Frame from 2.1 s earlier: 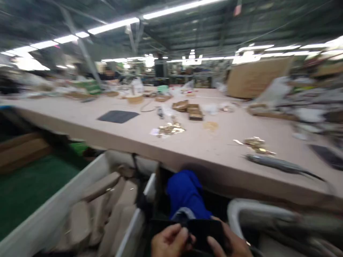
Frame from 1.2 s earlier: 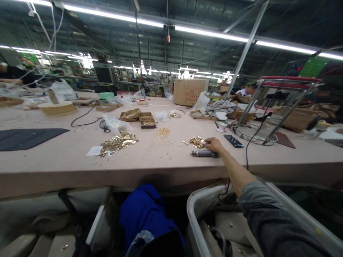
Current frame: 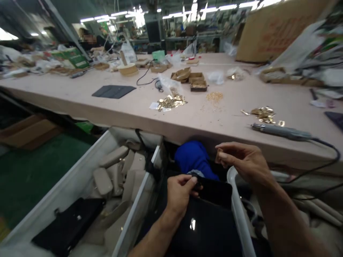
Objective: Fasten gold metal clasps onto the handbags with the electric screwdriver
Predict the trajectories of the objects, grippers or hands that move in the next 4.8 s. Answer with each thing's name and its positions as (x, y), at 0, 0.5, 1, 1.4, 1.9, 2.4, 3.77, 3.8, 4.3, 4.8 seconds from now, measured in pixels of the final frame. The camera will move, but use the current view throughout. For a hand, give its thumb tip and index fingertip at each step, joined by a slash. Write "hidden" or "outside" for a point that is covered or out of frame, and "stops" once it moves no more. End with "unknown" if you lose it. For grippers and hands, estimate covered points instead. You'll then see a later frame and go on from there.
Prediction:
black handbag: (198, 223) (206, 232) (205, 233) (202, 228) (201, 226) (202, 227) (205, 228) stops
gold clasp frame: (219, 153) (204, 181) (202, 186) (200, 184) (198, 185) (200, 180) (199, 179) (199, 179) (199, 177) (200, 176)
left hand: (198, 178)/(197, 182) (205, 184)/(207, 182) (203, 187)/(207, 184) (203, 184)/(204, 184) (200, 183)/(200, 183) (200, 180)/(201, 178) (197, 178)/(200, 182) (197, 177)/(200, 182) (199, 180)/(199, 176) (199, 182)/(199, 179)
right hand: (219, 156)/(217, 149) (204, 177)/(203, 175) (201, 180)/(201, 181) (199, 178)/(198, 181) (202, 181)/(195, 179) (205, 182)/(199, 185) (202, 180)/(206, 192) (202, 180)/(205, 191) (203, 181)/(203, 187) (203, 182)/(206, 187)

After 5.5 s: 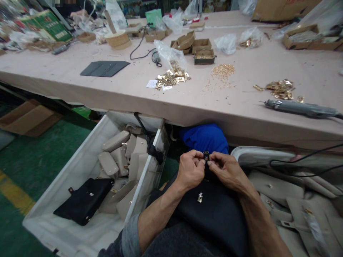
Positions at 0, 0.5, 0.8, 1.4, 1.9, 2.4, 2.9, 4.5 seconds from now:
black handbag: (210, 207) (210, 207) (210, 207) (210, 207) (211, 208) (211, 209) (210, 208) (209, 225)
left hand: (204, 162)/(205, 160) (204, 163)/(204, 161) (204, 163)/(203, 161) (206, 162)/(206, 161) (206, 159)/(207, 162) (205, 157)/(207, 164) (204, 157)/(205, 166) (204, 168)/(204, 178)
right hand: (208, 162)/(210, 166) (208, 162)/(210, 167) (207, 161)/(209, 166) (213, 152)/(213, 164) (210, 156)/(209, 161) (211, 157)/(210, 164) (207, 155)/(211, 165) (198, 160)/(206, 170)

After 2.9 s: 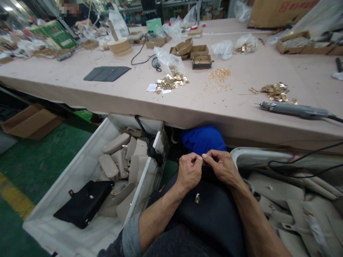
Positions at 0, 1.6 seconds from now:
black handbag: (207, 207) (206, 224)
left hand: (201, 157)/(203, 166) (202, 169)/(202, 178)
right hand: (204, 155)/(208, 165) (195, 160)/(203, 170)

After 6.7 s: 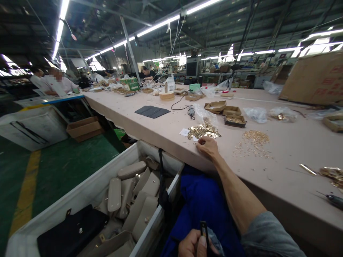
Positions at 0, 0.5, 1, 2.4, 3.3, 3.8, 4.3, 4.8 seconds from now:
black handbag: hidden (217, 256) outside outside outside outside stops
gold clasp frame: hidden (205, 223) (204, 222) (216, 234) stops
gold clasp backing plate: hidden hidden (201, 163) (216, 231) stops

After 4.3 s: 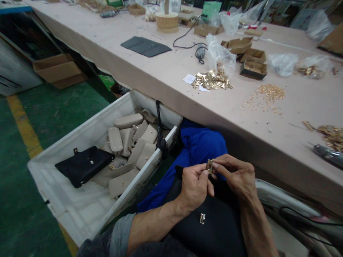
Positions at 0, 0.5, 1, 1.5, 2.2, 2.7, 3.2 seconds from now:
black handbag: (210, 221) (210, 221) (209, 221) (220, 206) (215, 223) (214, 224) (213, 226)
gold clasp frame: (210, 166) (210, 167) (208, 168) (214, 168) (215, 167) (217, 171) (216, 173)
gold clasp backing plate: (210, 166) (210, 166) (209, 167) (215, 167) (215, 166) (218, 170) (216, 172)
left hand: (210, 170)/(218, 171) (210, 170)/(216, 171) (211, 170)/(216, 170) (218, 170)/(214, 169) (216, 170)/(219, 174) (217, 172)/(219, 175) (218, 174)/(220, 176)
right hand: (214, 164)/(213, 163) (214, 165)/(214, 163) (213, 163)/(211, 162) (217, 159)/(214, 165) (221, 168)/(215, 164) (223, 172)/(216, 169) (222, 174)/(217, 168)

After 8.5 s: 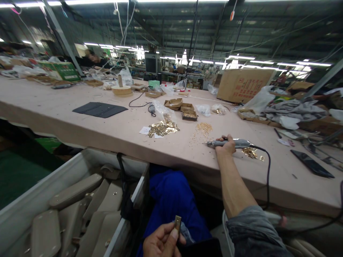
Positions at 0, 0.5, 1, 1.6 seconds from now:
black handbag: hidden hidden (202, 253) outside
gold clasp frame: hidden hidden (178, 224) (185, 235)
gold clasp backing plate: hidden hidden (179, 223) (186, 233)
gray electric screwdriver: (230, 144) (231, 144) (235, 147) (252, 222)
right hand: (228, 136)/(229, 139) (228, 135)/(229, 138) (232, 137)/(232, 140) (232, 205)/(234, 211)

